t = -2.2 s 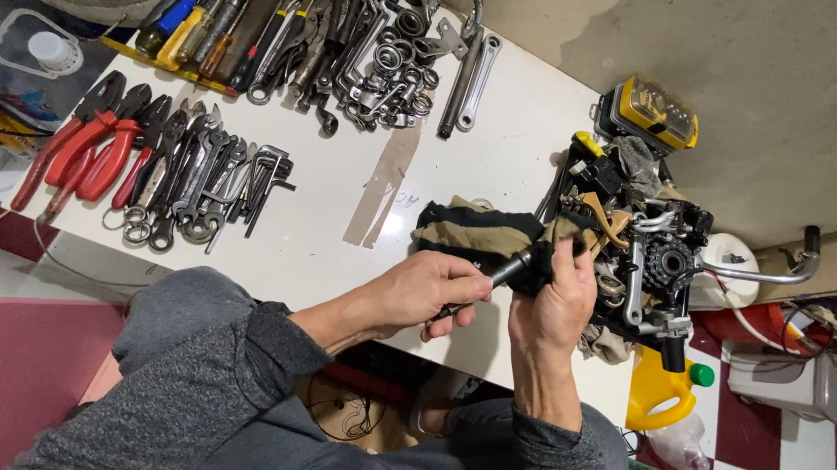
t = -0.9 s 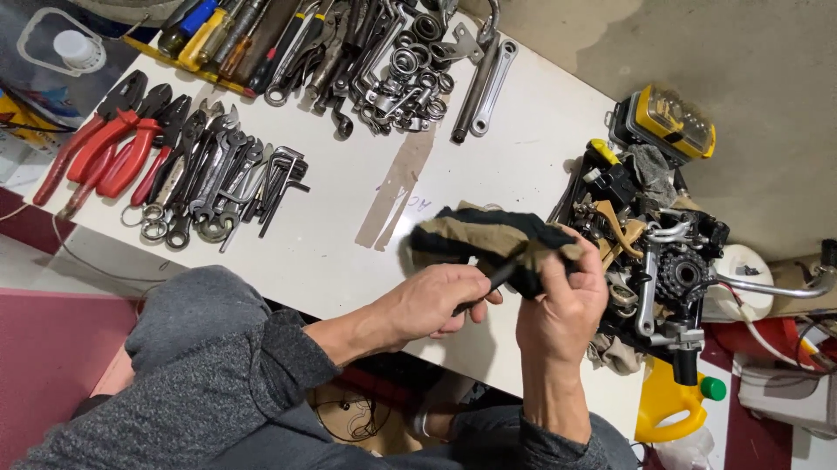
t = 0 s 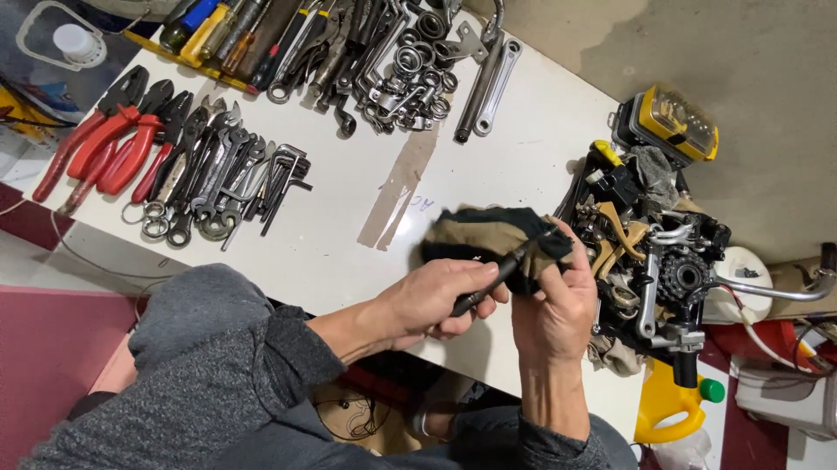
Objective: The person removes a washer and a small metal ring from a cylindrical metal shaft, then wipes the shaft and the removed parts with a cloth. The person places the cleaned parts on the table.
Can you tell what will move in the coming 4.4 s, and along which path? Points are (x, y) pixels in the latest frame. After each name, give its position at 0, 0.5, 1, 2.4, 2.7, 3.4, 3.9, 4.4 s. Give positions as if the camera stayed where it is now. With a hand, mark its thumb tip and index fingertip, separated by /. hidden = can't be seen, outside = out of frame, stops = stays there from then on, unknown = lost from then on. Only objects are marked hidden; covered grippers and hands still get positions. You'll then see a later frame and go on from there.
black and tan striped cloth: (500, 240) (498, 240) (494, 238) (505, 244) (482, 240) stops
dark cylindrical metal shaft: (492, 279) (490, 278) (489, 283) (499, 274) (501, 269) (494, 261) (504, 266) (498, 262)
left hand: (491, 265)/(497, 295) (493, 271)/(486, 277) (489, 266)/(492, 295) (496, 270)/(493, 294) (495, 274)/(483, 304) (495, 276)/(472, 285) (501, 261)/(489, 296) (495, 256)/(486, 289)
right hand: (544, 248)/(552, 223) (520, 247)/(542, 224) (525, 246)/(549, 225) (544, 241)/(548, 230) (538, 247)/(539, 239) (529, 250)/(520, 252) (542, 253)/(532, 252) (536, 246)/(522, 251)

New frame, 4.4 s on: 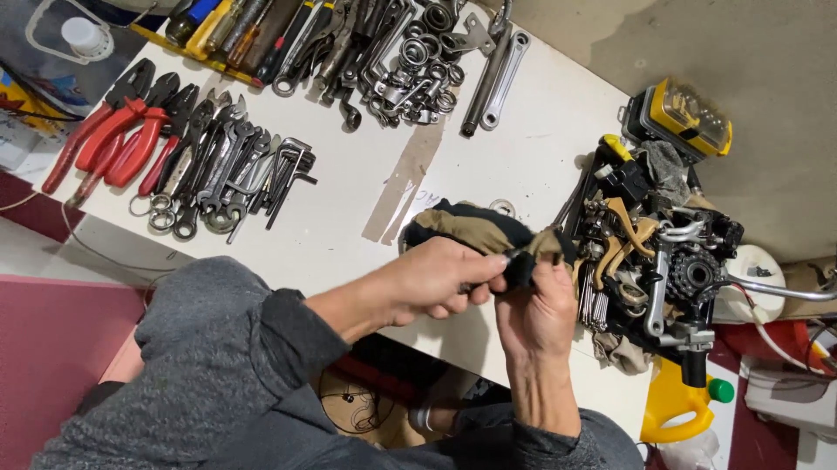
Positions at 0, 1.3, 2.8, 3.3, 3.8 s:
left hand: (501, 255)/(492, 288) (496, 275)/(477, 294) (499, 284)/(473, 281) (505, 290)/(488, 286) (498, 249)/(479, 301)
right hand: (543, 245)/(529, 250) (526, 246)/(511, 255) (542, 240)/(538, 252) (553, 239)/(542, 246) (526, 253)/(518, 260)

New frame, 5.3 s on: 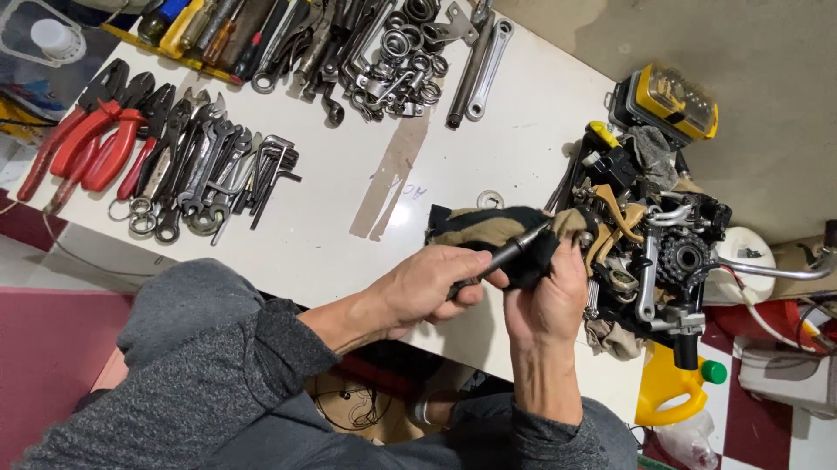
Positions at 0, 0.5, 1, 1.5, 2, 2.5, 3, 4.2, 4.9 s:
black and tan striped cloth: (510, 238) (483, 232) (469, 236) (474, 238) (501, 236) (510, 229) (512, 242) (497, 254) (524, 257)
dark cylindrical metal shaft: (500, 257) (491, 261) (491, 246) (486, 259) (500, 244) (503, 264) (508, 264) (506, 287) (510, 279)
left hand: (485, 257)/(496, 282) (487, 247)/(487, 282) (487, 262)/(460, 277) (480, 244)/(484, 277) (484, 255)/(468, 289) (498, 248)/(495, 280) (501, 283)/(485, 289) (500, 295)/(492, 293) (489, 267)/(491, 312)
right hand: (571, 226)/(550, 235) (542, 229)/(529, 246) (521, 242)/(494, 256) (538, 235)/(505, 259) (577, 241)/(554, 220) (571, 221)/(552, 243) (574, 228)/(552, 228) (564, 235)/(540, 244) (600, 254)/(562, 243)

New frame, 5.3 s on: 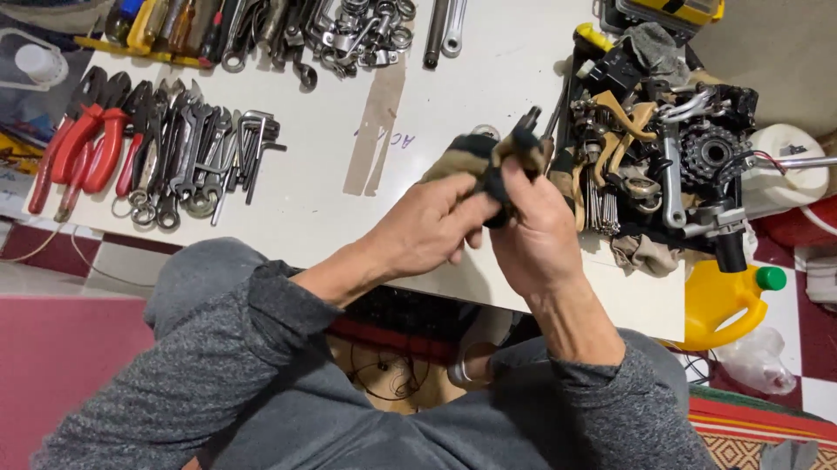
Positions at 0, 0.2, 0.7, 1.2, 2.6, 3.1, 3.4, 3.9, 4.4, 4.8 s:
black and tan striped cloth: (494, 163) (501, 176) (458, 234) (456, 226) (661, 180) (652, 178) (633, 187) (603, 187) (538, 177) (528, 183)
dark cylindrical metal shaft: (504, 176) (500, 189) (461, 164) (449, 156) (402, 133) (399, 134) (408, 131) stops
small dark metal ring nut: hidden hidden hidden hidden (458, 161) (458, 161) (458, 161) (476, 153) (505, 140) hidden
left hand: (495, 198)/(481, 226) (477, 201)/(460, 231) (465, 141)/(454, 177) (455, 124)/(460, 156) (411, 145)/(406, 139) (413, 140)/(412, 122) (457, 171)/(465, 154) (453, 166)/(447, 160) (502, 152)/(514, 105) (519, 169)/(528, 114)
right hand: (518, 152)/(480, 178) (525, 165)/(504, 161) (480, 193)/(471, 193) (478, 189)/(467, 193) (747, 142)/(740, 126) (727, 145)/(718, 128) (697, 148)/(690, 126) (657, 156)/(649, 137) (562, 164)/(533, 149) (534, 173)/(544, 147)

